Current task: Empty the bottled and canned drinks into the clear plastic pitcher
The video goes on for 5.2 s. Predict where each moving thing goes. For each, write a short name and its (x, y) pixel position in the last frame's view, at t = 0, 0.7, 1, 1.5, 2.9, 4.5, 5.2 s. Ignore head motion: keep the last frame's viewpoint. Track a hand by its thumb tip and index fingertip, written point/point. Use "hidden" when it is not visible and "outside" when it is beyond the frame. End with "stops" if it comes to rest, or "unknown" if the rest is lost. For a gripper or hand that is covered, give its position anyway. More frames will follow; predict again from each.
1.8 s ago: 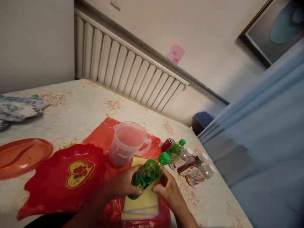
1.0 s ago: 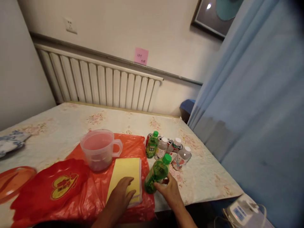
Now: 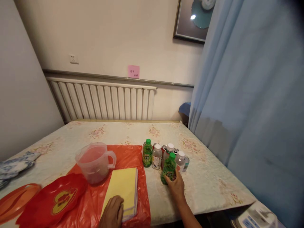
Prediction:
green tea bottle: (169, 171) (169, 169) (169, 169) (169, 169) (169, 169) (169, 169) (153, 180)
green bottle cap: (173, 159) (172, 156) (173, 155) (173, 155) (173, 155) (173, 155) (150, 169)
left hand: (121, 205)/(124, 203) (121, 205)/(124, 203) (121, 206)/(124, 204) (119, 210)/(123, 208) (117, 195)/(120, 172) (131, 189)/(133, 181) (138, 182)/(137, 167)

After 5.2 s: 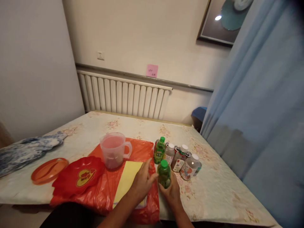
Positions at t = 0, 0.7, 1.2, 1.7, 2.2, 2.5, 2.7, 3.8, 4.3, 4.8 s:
green tea bottle: (164, 175) (136, 153) (132, 135) (127, 133) (125, 133) (124, 133) (123, 133) (128, 136) (136, 169) (139, 175)
green bottle cap: (164, 164) (99, 171) (105, 196) (108, 198) (112, 196) (112, 195) (109, 195) (103, 178) (109, 164) (117, 167)
left hand: (153, 174)/(152, 160) (111, 170)/(111, 167) (116, 190)/(116, 191) (116, 190)/(117, 190) (118, 190)/(118, 190) (118, 190)/(118, 191) (116, 191)/(117, 190) (111, 176)/(112, 175) (113, 165)/(115, 159) (118, 168)/(123, 162)
right hand: (162, 180)/(166, 171) (144, 160)/(140, 149) (144, 133)/(139, 128) (135, 126)/(131, 124) (132, 125)/(128, 122) (131, 125)/(128, 122) (130, 125)/(127, 122) (140, 140)/(137, 132) (144, 177)/(140, 168) (147, 184)/(141, 173)

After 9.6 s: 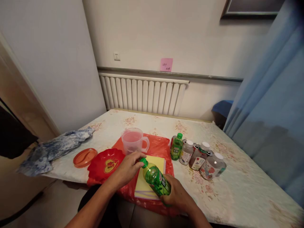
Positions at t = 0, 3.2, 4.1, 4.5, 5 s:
green tea bottle: (157, 180) (116, 137) stops
green bottle cap: (143, 162) (112, 127) stops
clear bottle with pink fruit label: (211, 167) (211, 167) (212, 163) (212, 169) (182, 179)
white bottle cap: (219, 156) (219, 156) (219, 153) (220, 159) (181, 167)
left hand: (143, 164)/(147, 161) (118, 136)/(117, 133) unknown
right hand: (164, 196)/(159, 183) (163, 192)/(161, 181) (206, 166)/(214, 167) (206, 172)/(212, 173) (178, 187)/(180, 173)

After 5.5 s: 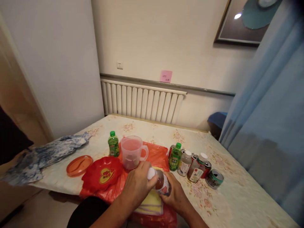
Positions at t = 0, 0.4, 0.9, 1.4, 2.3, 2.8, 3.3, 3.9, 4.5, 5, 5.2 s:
clear bottle with pink fruit label: (161, 181) (148, 170) (145, 167) (152, 144) (147, 135) (143, 136) (143, 137) (144, 141) (153, 167) (157, 171) (158, 174)
white bottle cap: (151, 173) (133, 166) (126, 165) (128, 187) (131, 194) (130, 194) (131, 194) (126, 175) (135, 161) (142, 165) (145, 167)
left hand: (153, 173)/(151, 172) (137, 166)/(138, 157) (132, 165)/(133, 163) (137, 183)/(134, 191) (140, 194)/(139, 192) (137, 199)/(138, 189) (134, 200)/(137, 188) (131, 176)/(133, 170) (138, 165)/(140, 158) (143, 169)/(148, 161) (145, 171)/(150, 164)
right hand: (163, 192)/(160, 174) (156, 179)/(150, 165) (154, 175)/(147, 162) (160, 148)/(155, 139) (154, 130)/(150, 129) (145, 131)/(142, 129) (144, 131)/(142, 130) (151, 145)/(149, 138) (159, 176)/(156, 167) (160, 181)/(159, 172) (161, 186)/(157, 171)

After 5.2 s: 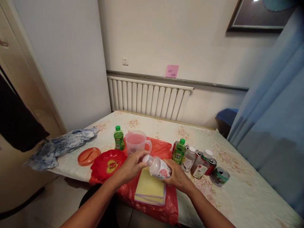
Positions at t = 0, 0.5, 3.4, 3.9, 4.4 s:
clear bottle with pink fruit label: (160, 168) (157, 171) (127, 130) stops
white bottle cap: (146, 160) (146, 160) (125, 124) stops
left hand: (147, 164)/(152, 157) (149, 162)/(151, 159) (159, 170)/(159, 170) unknown
right hand: (163, 179)/(159, 165) (160, 181)/(158, 163) (174, 180)/(175, 175) (196, 166)/(205, 165) (195, 167)/(201, 167)

